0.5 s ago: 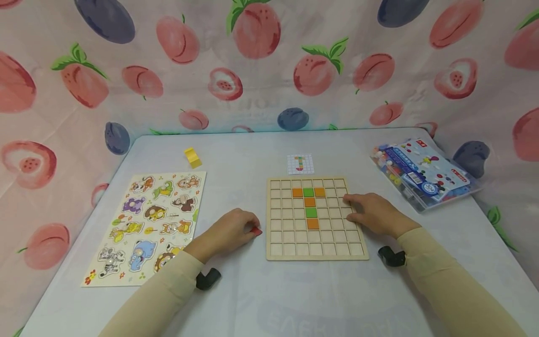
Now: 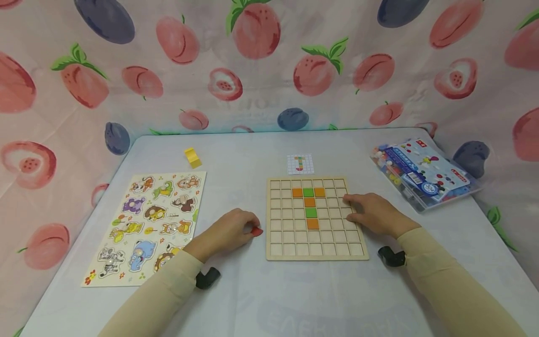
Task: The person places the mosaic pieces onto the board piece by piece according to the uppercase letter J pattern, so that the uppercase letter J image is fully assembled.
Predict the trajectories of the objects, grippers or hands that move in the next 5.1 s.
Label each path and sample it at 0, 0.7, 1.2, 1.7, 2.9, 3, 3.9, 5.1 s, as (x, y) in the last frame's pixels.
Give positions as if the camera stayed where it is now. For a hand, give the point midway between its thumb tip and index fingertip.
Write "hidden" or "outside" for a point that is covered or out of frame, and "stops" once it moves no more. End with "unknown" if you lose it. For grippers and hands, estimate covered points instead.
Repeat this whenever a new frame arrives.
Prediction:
red quarter-circle mosaic piece: (258, 231) (261, 227) (270, 229) (282, 230) (302, 236) (303, 236) (311, 235) (314, 234)
left hand: (258, 232) (261, 229) (271, 232) (282, 234) (303, 238) (304, 238) (312, 237) (316, 238)

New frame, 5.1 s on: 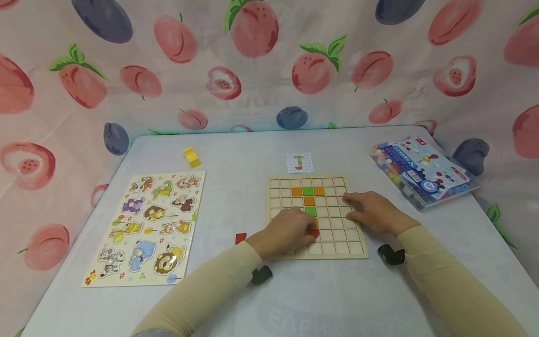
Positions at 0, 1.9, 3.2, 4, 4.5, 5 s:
left hand: (315, 236) (313, 236) (283, 228) (263, 230) (250, 232) (243, 231)

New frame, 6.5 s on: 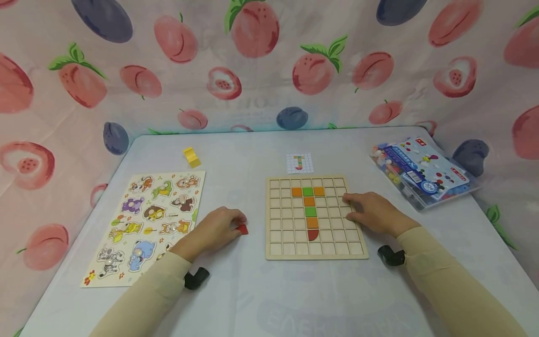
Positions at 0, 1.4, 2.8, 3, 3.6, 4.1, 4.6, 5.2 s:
red quarter-circle mosaic piece: (243, 229) (256, 226) (284, 225) (285, 226) (291, 227) (294, 227) (296, 228) (298, 232)
left hand: (245, 228) (263, 227) (290, 227) (291, 227) (298, 228) (301, 229) stops

